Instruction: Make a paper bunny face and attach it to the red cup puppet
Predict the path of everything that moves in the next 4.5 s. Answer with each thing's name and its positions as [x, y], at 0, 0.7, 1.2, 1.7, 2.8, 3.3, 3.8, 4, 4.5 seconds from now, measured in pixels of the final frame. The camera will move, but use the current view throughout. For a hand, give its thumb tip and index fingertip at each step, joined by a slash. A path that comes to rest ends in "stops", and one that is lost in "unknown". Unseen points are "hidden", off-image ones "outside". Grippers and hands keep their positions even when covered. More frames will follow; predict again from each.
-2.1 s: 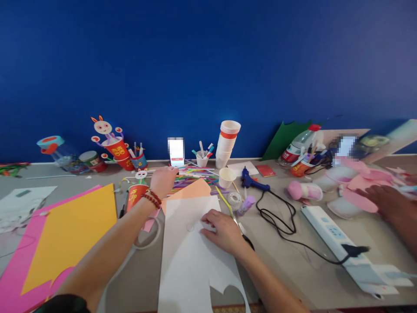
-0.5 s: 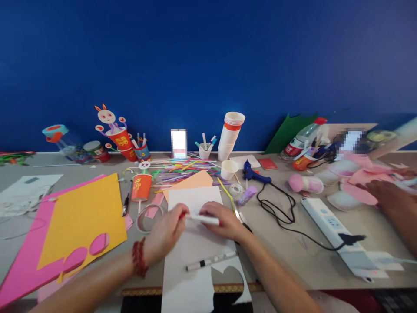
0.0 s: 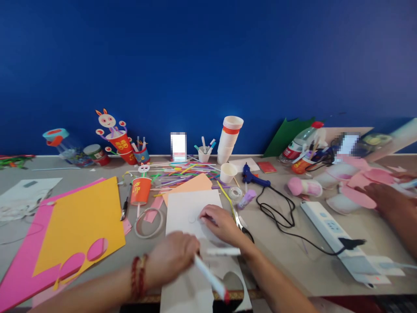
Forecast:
white marker with red cap: [210, 276] hidden hidden hidden [183, 177] stops
white marker with black tip: [218, 251] hidden hidden hidden [184, 173] stops
white and teal marker: [199, 149] [199, 149] [199, 149] [200, 146] [242, 212] [209, 208] [206, 213] stops
teal marker cap: [196, 146] [196, 146] [196, 146] hidden [186, 251] hidden hidden hidden hidden
left hand: [192, 245]/[192, 244] [184, 173]/[179, 174] [186, 164]/[187, 163] [196, 140]/[198, 142] [185, 247]/[186, 257] [184, 229]/[190, 225] stops
right hand: [205, 218]/[201, 220] [205, 220]/[201, 220] [205, 220]/[201, 220] [204, 222]/[200, 221] [228, 207]/[229, 217] [200, 212]/[200, 213] [197, 215]/[198, 218] stops

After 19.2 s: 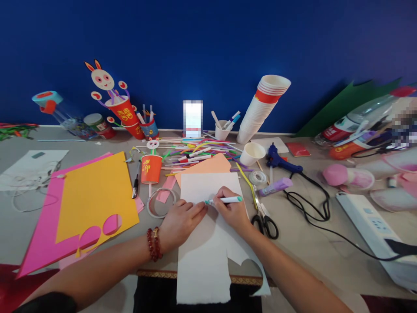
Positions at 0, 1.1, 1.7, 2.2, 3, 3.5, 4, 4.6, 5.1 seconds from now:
white and teal marker: [227, 200] [226, 199] [225, 200] [226, 200] [227, 199] [226, 199] [226, 199] [232, 195] [236, 192]
right hand: [215, 197]/[218, 204] [214, 198]/[217, 204] [214, 199]/[217, 205] [214, 198]/[218, 205] [215, 197]/[218, 203] [215, 197]/[218, 204] [216, 197]/[219, 204] [220, 192]/[222, 197] [223, 193]/[225, 196]

